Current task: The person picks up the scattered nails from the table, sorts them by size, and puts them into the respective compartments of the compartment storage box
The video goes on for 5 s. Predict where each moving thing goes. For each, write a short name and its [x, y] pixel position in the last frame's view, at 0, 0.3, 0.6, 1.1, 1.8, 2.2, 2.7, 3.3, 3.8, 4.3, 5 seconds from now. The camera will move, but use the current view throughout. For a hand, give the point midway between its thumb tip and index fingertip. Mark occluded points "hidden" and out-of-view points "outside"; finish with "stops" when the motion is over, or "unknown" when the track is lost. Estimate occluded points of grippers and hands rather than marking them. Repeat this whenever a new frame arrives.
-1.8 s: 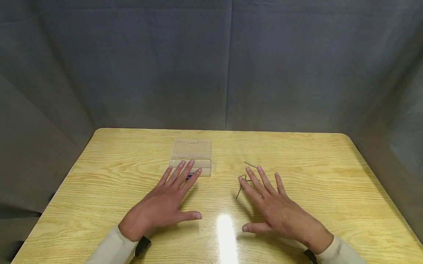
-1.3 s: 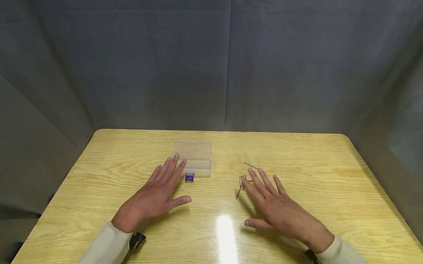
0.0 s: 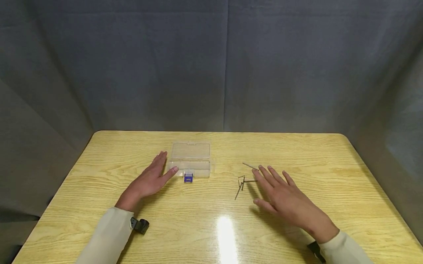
long metal nail: [250, 166] [250, 166] [250, 166] [250, 166] [250, 166] [250, 166] [250, 165] [252, 165] [252, 162] [245, 159] [226, 156]
right hand: [252, 183] [260, 180] [264, 180] [263, 178] [263, 173] [260, 168] [257, 169] [257, 167] [257, 164] [251, 162] [234, 157]

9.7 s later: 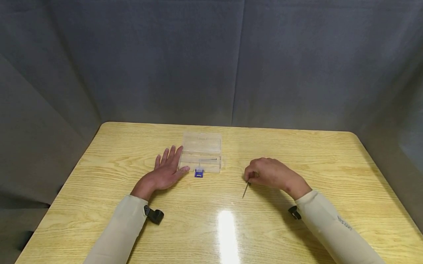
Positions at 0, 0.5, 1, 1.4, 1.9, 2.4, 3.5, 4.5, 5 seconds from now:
long metal nail: [246, 189] [246, 191] [244, 191] [242, 190] [240, 189] [237, 181] [222, 156] [210, 153] [209, 154]
right hand: [247, 181] [246, 184] [246, 186] [246, 185] [246, 185] [244, 179] [231, 158] [220, 154] [219, 154]

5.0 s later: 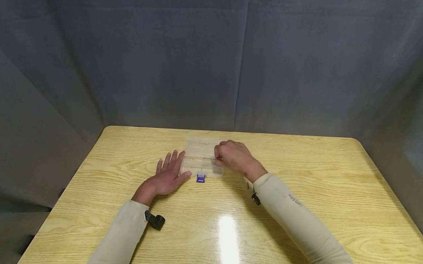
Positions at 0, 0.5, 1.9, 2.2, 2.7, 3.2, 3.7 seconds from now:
medium dark nail: hidden hidden [258, 184] [260, 185] [259, 185] [251, 177] [228, 166]
right hand: [221, 159] [225, 158] [258, 183] [258, 185] [259, 184] [252, 178] [234, 167]

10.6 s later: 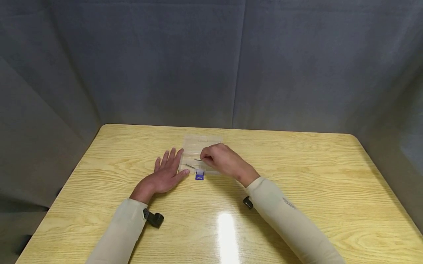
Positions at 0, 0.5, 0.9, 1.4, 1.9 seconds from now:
medium dark nail: [199, 160] [193, 161] [191, 164] stops
right hand: [204, 158] [199, 160] [195, 159] [199, 162] [208, 160]

